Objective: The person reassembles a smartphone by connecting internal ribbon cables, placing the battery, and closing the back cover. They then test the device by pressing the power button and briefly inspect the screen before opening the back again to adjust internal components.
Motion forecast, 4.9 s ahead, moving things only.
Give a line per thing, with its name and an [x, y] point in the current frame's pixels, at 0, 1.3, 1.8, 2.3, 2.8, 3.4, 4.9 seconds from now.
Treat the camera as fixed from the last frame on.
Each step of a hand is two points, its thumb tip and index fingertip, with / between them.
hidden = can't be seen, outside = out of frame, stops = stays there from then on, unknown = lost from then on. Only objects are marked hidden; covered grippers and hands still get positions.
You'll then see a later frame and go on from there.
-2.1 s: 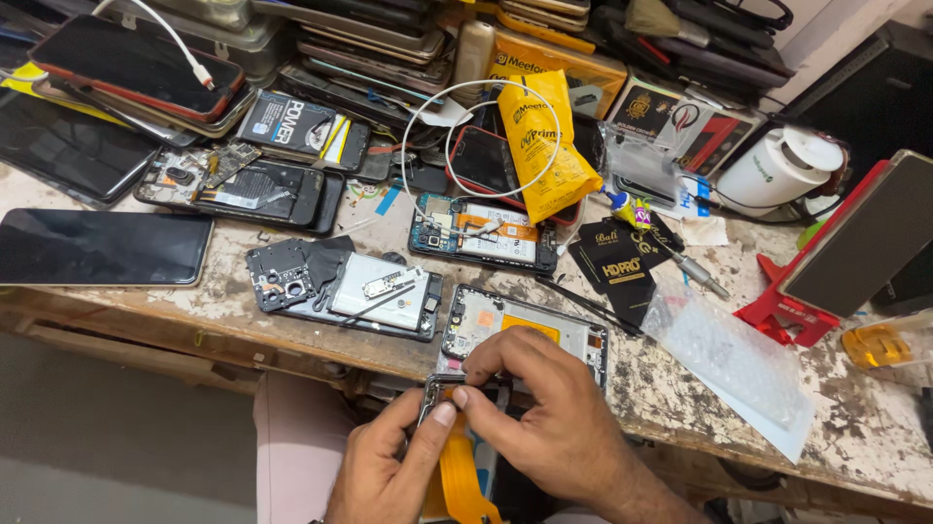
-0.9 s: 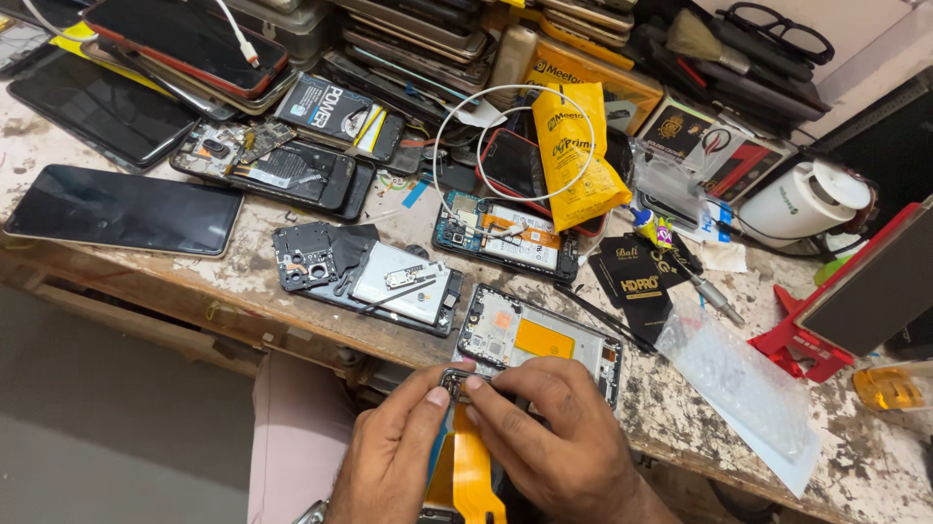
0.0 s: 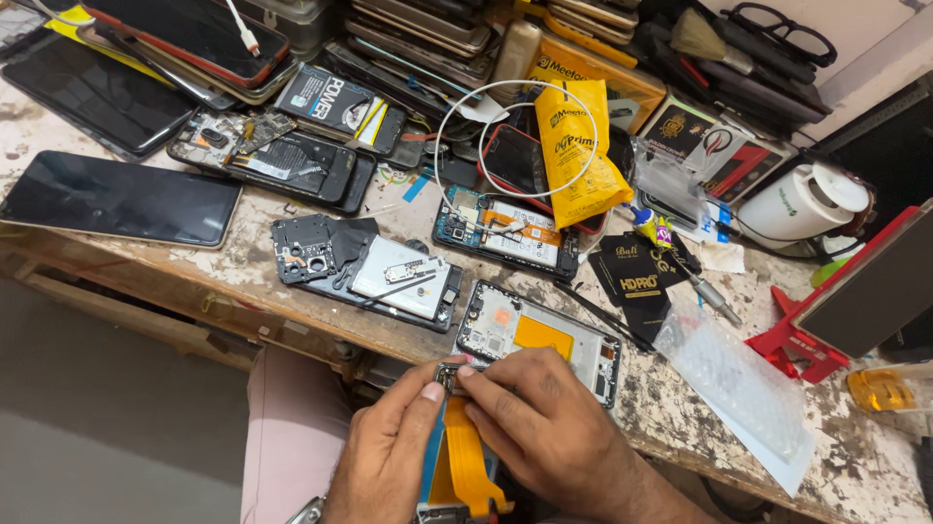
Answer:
open smartphone with orange ribbon cable: [458, 454] [473, 465] [469, 473] [485, 483] [469, 473] [466, 470] [425, 410]
left hand: [431, 387]/[459, 366] [430, 406]/[454, 396] [450, 429]/[450, 398] [451, 457]/[450, 433] [443, 423]/[450, 408] [448, 419]/[458, 398] [368, 356]/[387, 341]
right hand: [473, 416]/[464, 372] [479, 400]/[484, 385] [475, 416]/[486, 399] [481, 466]/[491, 430] [477, 428]/[480, 402] [477, 415]/[483, 399] [481, 458]/[471, 399]

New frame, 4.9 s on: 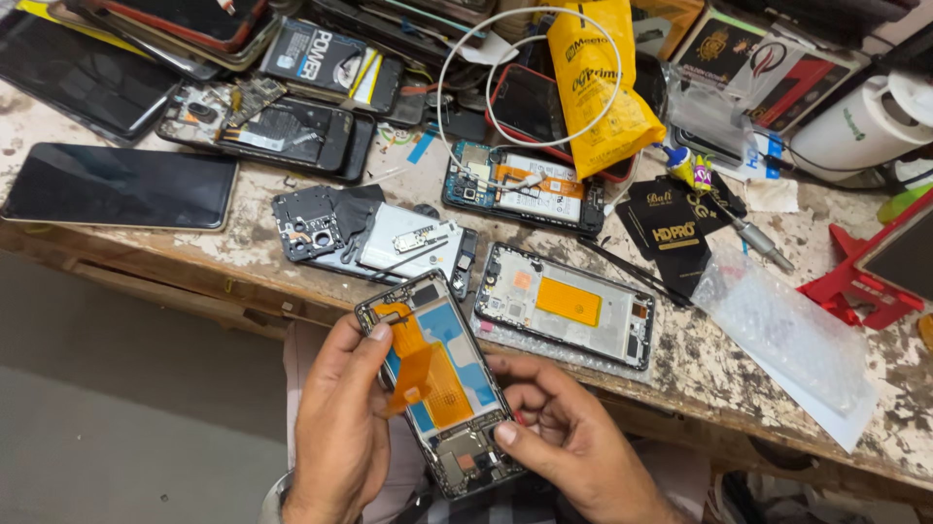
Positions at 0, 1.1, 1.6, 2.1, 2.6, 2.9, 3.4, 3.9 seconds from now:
open smartphone with orange ribbon cable: [440, 386] [531, 437] [514, 375] [514, 359] [512, 366] [506, 367] stops
left hand: [375, 334]/[395, 316] [506, 433]/[526, 411] [494, 348]/[512, 316] [497, 353]/[489, 298] [486, 346]/[492, 309] [485, 347]/[494, 313] [479, 352]/[490, 316] [457, 354]/[480, 312]
right hand: [502, 431]/[490, 370] [542, 374]/[519, 334] [626, 423]/[660, 425] [546, 381]/[567, 369] [515, 388]/[540, 353] [545, 371]/[558, 361] [541, 376]/[531, 336] [501, 407]/[520, 342]

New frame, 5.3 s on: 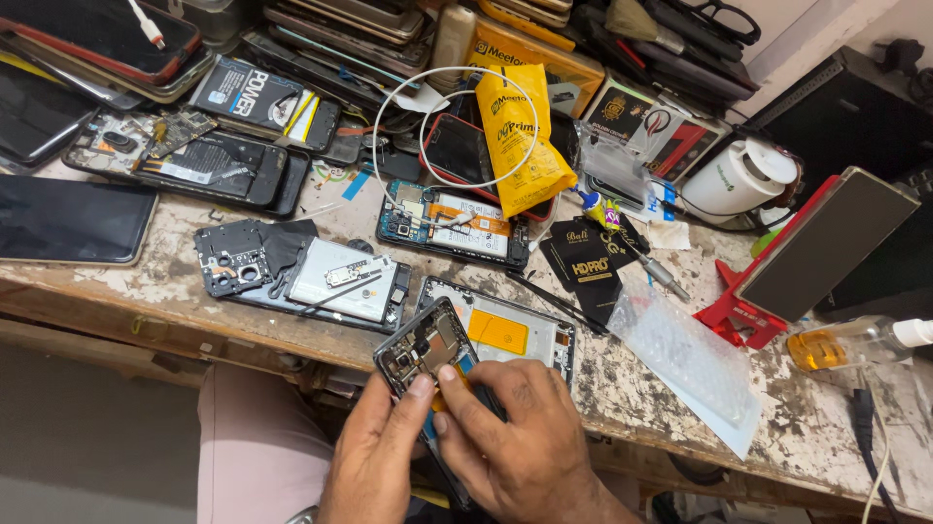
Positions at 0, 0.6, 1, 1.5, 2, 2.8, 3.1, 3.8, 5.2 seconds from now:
open smartphone with orange ribbon cable: [449, 400] [443, 401] [444, 406] [451, 403] [433, 408] [282, 414] [288, 403] [298, 410] [307, 375]
silver phone battery: [343, 281] [343, 281] [343, 281] [343, 281] [343, 281] [343, 281] [343, 281] [355, 287] [364, 245]
left hand: [417, 383]/[435, 351] [388, 377]/[420, 337] [395, 376]/[432, 339] [406, 385]/[438, 346] [395, 382]/[418, 345] [239, 403]/[235, 360] [242, 363]/[229, 319] [232, 385]/[246, 342] [175, 332]/[262, 291]
right hand: [443, 422]/[444, 375] [435, 429]/[431, 390] [434, 434]/[430, 389] [435, 433]/[432, 391] [461, 420]/[465, 382] [346, 290]/[340, 263] [354, 297]/[357, 282] [362, 288]/[372, 253] [363, 236]/[371, 218]

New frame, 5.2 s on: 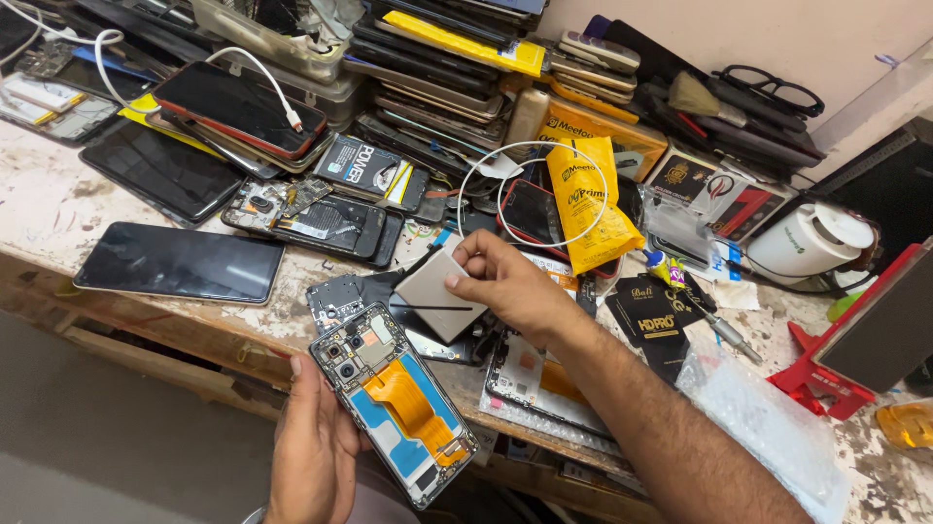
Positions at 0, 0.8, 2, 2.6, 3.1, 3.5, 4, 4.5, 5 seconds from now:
open smartphone with orange ribbon cable: [394, 403] [417, 380] [419, 396] [412, 392] [400, 385] [404, 390] [396, 384] stops
silver phone battery: [443, 291] [452, 293] [470, 252] [458, 275] [455, 274] [452, 277] [454, 289] [458, 279] [453, 290]
left hand: [297, 354]/[361, 326] [322, 327]/[386, 307] [317, 336]/[383, 314] [300, 329]/[387, 318] [287, 326]/[375, 310] [297, 326]/[381, 310] [287, 323]/[370, 307] [294, 322]/[376, 306] [291, 322]/[367, 306]
right hand: [447, 283]/[454, 268] [455, 284]/[463, 265] [481, 245]/[494, 231] [476, 258]/[477, 253] [473, 259]/[477, 252] [469, 263]/[471, 256] [468, 275]/[471, 266] [478, 265]/[479, 260] [470, 275]/[472, 268]

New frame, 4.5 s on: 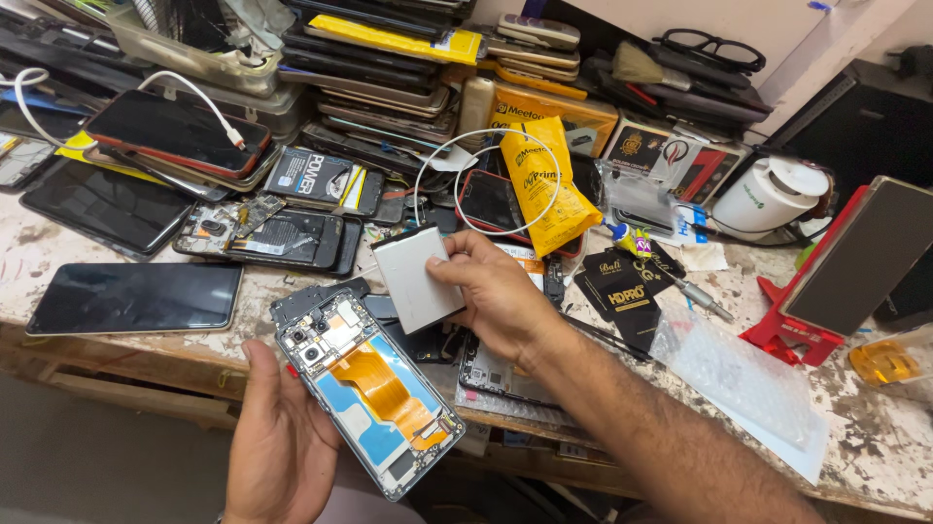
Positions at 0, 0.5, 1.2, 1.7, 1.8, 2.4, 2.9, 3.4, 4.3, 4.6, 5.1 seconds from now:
open smartphone with orange ribbon cable: [370, 394] [365, 392] [348, 394] [391, 429] [410, 433] [464, 447] [475, 445] [488, 448] [489, 456] [491, 461] [487, 464]
silver phone battery: [418, 278] [415, 289] [435, 260] [573, 282] [591, 315] [617, 422] [529, 477] [511, 472] [511, 478] [510, 483] [506, 488]
left hand: [248, 344]/[336, 316] [245, 345]/[327, 317] [253, 365]/[320, 334] [377, 434]/[369, 375] [384, 437]/[387, 379] [440, 454]/[448, 394] [466, 488]/[461, 402] [484, 487]/[472, 403] [480, 488]/[470, 404] [481, 492]/[478, 410] [479, 493]/[475, 410]
right hand: [434, 261]/[437, 255] [429, 272]/[432, 264] [457, 246]/[455, 238] [618, 266]/[554, 252] [644, 294]/[570, 276] [632, 410]/[639, 344] [556, 457]/[570, 433] [531, 458]/[539, 431] [554, 448]/[549, 422] [540, 465]/[534, 427] [539, 473]/[532, 430]

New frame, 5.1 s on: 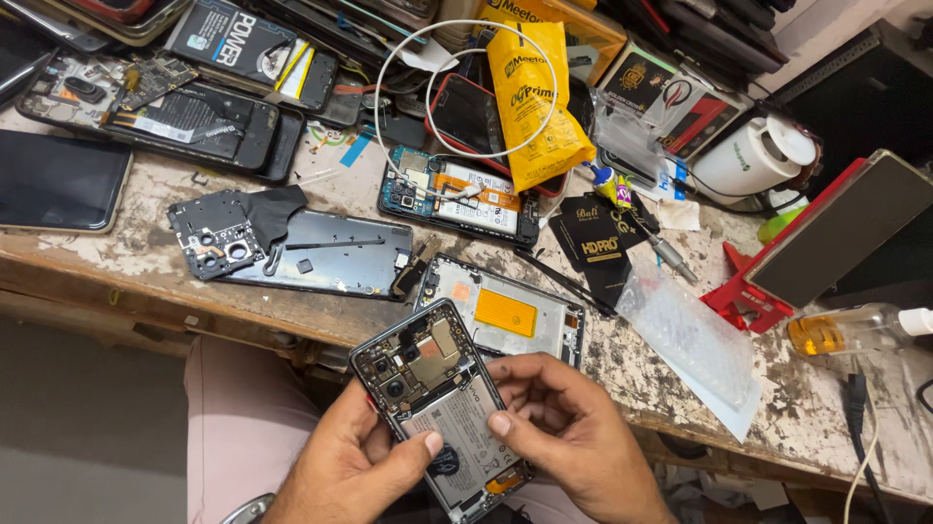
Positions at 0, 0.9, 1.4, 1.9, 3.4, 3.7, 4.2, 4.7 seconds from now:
open smartphone with orange ribbon cable: [442, 410] [451, 419] [459, 422] [466, 421] [445, 386] [448, 370] [438, 370] [463, 396]
silver phone battery: [461, 437] [463, 449] [472, 453] [476, 452] [457, 413] [463, 401] [453, 406] [471, 439]
left hand: [432, 442]/[432, 351] [439, 449]/[445, 363] [449, 458]/[455, 371] [452, 462]/[463, 376] [441, 406]/[442, 322] [408, 387]/[429, 321] [377, 422]/[485, 344] [399, 441]/[486, 362]
right hand: [498, 423]/[493, 375] [480, 418]/[489, 358] [484, 397]/[492, 358] [484, 395]/[497, 351] [487, 407]/[499, 325] [509, 400]/[510, 337] [535, 382]/[534, 354] [517, 350]/[523, 285]

